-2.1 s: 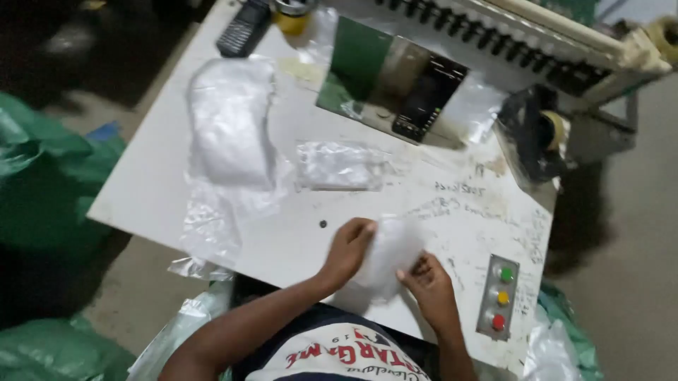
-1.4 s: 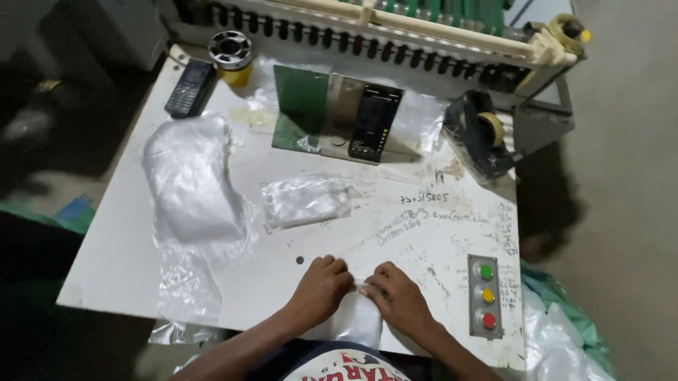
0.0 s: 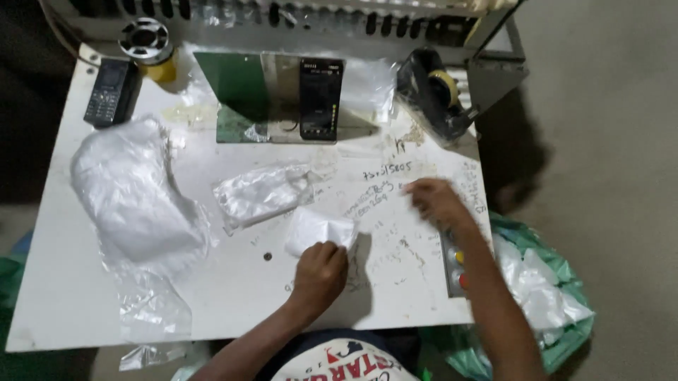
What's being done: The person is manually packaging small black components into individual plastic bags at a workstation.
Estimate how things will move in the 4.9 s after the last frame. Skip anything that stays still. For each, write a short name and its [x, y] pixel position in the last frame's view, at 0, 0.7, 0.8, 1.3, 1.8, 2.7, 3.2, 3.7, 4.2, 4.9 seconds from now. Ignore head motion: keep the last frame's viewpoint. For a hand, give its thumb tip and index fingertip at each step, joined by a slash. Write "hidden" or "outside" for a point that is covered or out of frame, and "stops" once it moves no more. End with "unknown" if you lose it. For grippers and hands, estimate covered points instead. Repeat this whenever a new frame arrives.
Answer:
folded packet of clear plastic bags: [323, 230] [374, 214] [375, 208] [383, 203] [383, 203] [383, 203] [383, 203] [383, 203] [383, 203] [566, 291]
folded packet of clear plastic bags: [265, 195] [263, 187] [267, 192] [327, 280] [326, 305] [287, 265] [285, 231] [308, 229] [353, 244] [567, 286]
left hand: [340, 254]/[341, 261] [289, 209]/[282, 192] [284, 206]/[284, 204] [296, 255]/[296, 241] [316, 288]/[309, 284] [275, 264]/[274, 264] [285, 246]/[281, 243] [327, 250]/[329, 251] [330, 227]/[336, 226] [326, 259]/[329, 251]
right hand: [408, 189]/[404, 193] [399, 213]/[413, 198] [388, 218]/[397, 204] [346, 251]/[346, 244] [324, 286]/[327, 272] [444, 136]/[441, 141] [471, 112]/[473, 122] [339, 231]/[342, 233] [357, 245]/[364, 229] [552, 294]/[560, 282]

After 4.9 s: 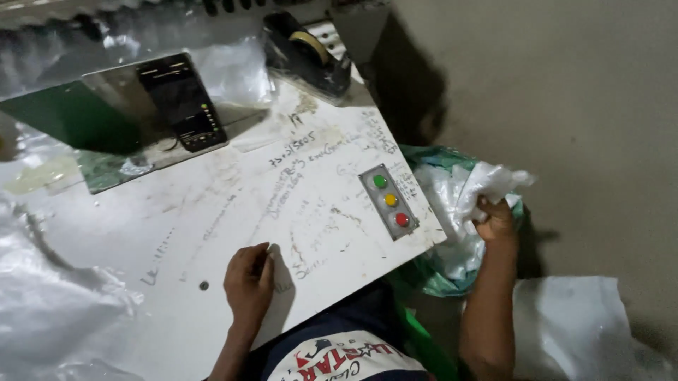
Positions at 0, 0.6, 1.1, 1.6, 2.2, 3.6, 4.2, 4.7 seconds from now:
stack of clear plastic bags: hidden hidden hidden [23, 131] [39, 93] [241, 257] [213, 233] [252, 250]
stack of clear plastic bags: hidden hidden [239, 73] [239, 73] [255, 67] [291, 165] stops
left hand: [269, 257]/[268, 248] [274, 251]/[271, 243] [158, 237]/[145, 222] outside/[40, 161] [36, 109]/[13, 108] [227, 305]/[237, 262] [170, 259]/[145, 260] [217, 274]/[201, 254]
right hand: [480, 198]/[484, 185] [408, 248]/[408, 246] [439, 157]/[440, 155] [238, 68]/[275, 75] [251, 82]/[254, 58] [256, 277]/[244, 262] [231, 245]/[224, 225] [257, 255]/[259, 245]

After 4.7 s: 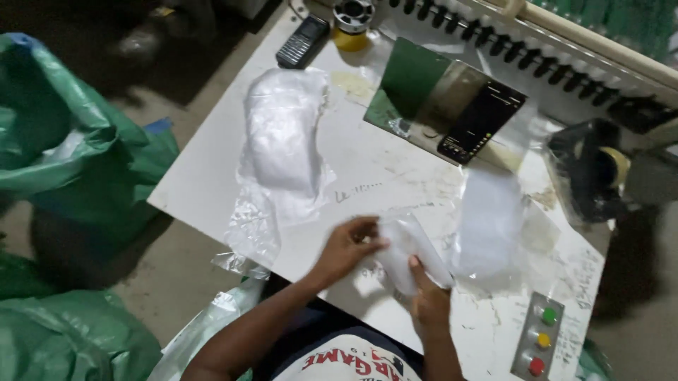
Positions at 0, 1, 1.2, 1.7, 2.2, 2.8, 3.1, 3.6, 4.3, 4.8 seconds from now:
stack of clear plastic bags: [408, 251] [441, 272] [423, 272] [413, 261] [437, 258] [467, 218] [417, 207] [386, 209] [366, 178] [373, 181]
stack of clear plastic bags: [488, 224] [488, 224] [488, 224] [488, 224] [488, 224] [488, 224] [488, 224] [488, 224] [488, 224] [473, 219]
single clear plastic bag: hidden [397, 248] [401, 234] [402, 258] [433, 249] [469, 220] [418, 209] [386, 208] hidden hidden
left hand: [388, 244]/[382, 218] [383, 220]/[408, 234] [401, 238]/[392, 226] [403, 244]/[402, 245] [404, 243]/[428, 234] [448, 252]/[453, 253] [411, 260]/[420, 256] [377, 216]/[385, 189] [394, 197]/[393, 177] [485, 226]/[445, 182]
right hand: [412, 258]/[413, 252] [452, 291]/[452, 266] [425, 288]/[426, 263] [421, 269]/[431, 260] [440, 261]/[441, 247] [468, 238]/[458, 233] [427, 227]/[421, 241] [425, 182]/[431, 160] [527, 230]/[547, 241] [465, 231]/[479, 223]

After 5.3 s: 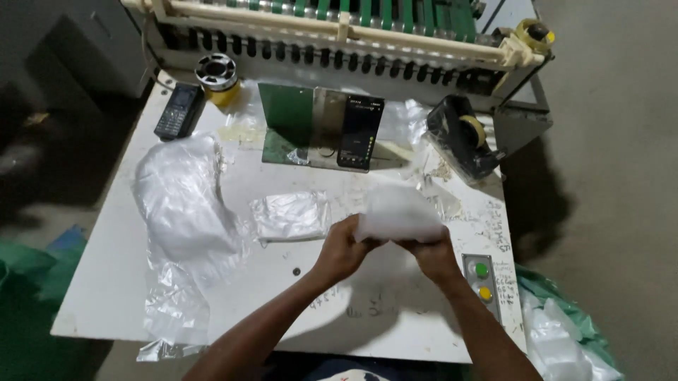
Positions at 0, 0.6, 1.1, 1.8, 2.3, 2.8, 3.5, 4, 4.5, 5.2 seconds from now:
stack of clear plastic bags: [399, 215] [362, 253] [367, 259] [381, 265] [387, 269] [496, 269] [444, 282] [395, 279] [410, 254] [394, 237]
single clear plastic bag: hidden hidden hidden hidden [221, 261] [360, 261] [380, 266] [389, 282] [408, 254] [394, 239]
left hand: [381, 242]/[380, 228] [347, 242]/[343, 232] [359, 252]/[344, 238] [372, 265]/[366, 252] [213, 250]/[200, 247] [339, 245]/[346, 253] [360, 256]/[359, 249] [366, 264]/[380, 248] [402, 259]/[403, 255] [406, 288]/[408, 284]
right hand: [393, 242]/[400, 230] [365, 302]/[386, 242] [370, 265]/[386, 252] [380, 273]/[387, 258] [384, 274]/[390, 259] [488, 271]/[503, 270] [422, 273]/[442, 275] [396, 288]/[393, 273] [409, 261]/[413, 252] [401, 264]/[394, 270]

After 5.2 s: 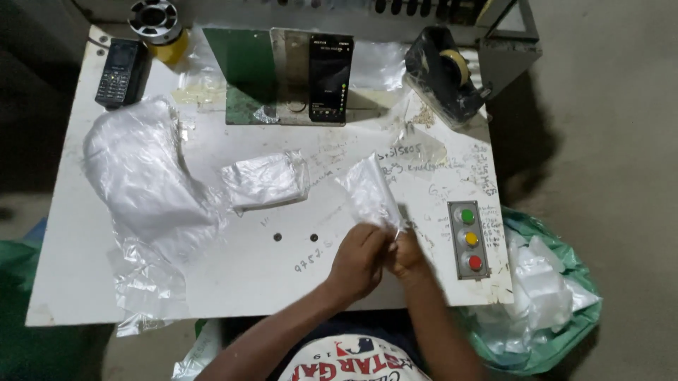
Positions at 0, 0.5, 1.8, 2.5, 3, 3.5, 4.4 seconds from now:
stack of clear plastic bags: [373, 193] [363, 221] [389, 204] [347, 279] [347, 284] [323, 223] [351, 222]
single clear plastic bag: [373, 195] [362, 221] hidden hidden hidden hidden hidden
left hand: [387, 244]/[388, 239] [350, 220]/[348, 195] [363, 217]/[365, 219] [337, 259]/[335, 250] [340, 267]/[330, 261] [311, 244]/[311, 230] [344, 229]/[345, 229]
right hand: [384, 219]/[377, 226] [378, 199]/[377, 208] [381, 224]/[391, 190] [351, 247]/[346, 243] [353, 257]/[351, 260] [481, 70]/[469, 91] [350, 231]/[354, 209]

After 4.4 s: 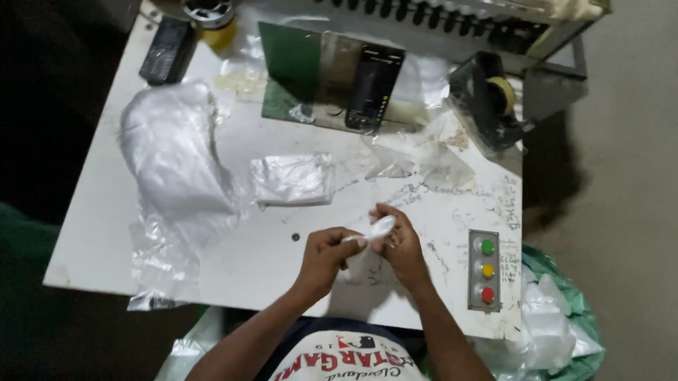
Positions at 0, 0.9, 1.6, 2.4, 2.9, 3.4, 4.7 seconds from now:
stack of clear plastic bags: [292, 179] [347, 274] [349, 289] [377, 279] [339, 219] [346, 218] [470, 258]
stack of clear plastic bags: [371, 233] [415, 208] [415, 208] [415, 208] [415, 208] [415, 208] [466, 263]
left hand: [366, 240]/[366, 240] [337, 250]/[333, 238] [342, 264]/[335, 266] [350, 264]/[344, 261] [333, 239]/[333, 236] [349, 241]/[348, 234] [393, 194]/[396, 170]
right hand: [369, 242]/[375, 219] [356, 254]/[356, 236] [360, 265]/[360, 265] [388, 251]/[388, 254] [546, 107]/[530, 114] [526, 160]/[526, 164] [468, 271]/[486, 256]

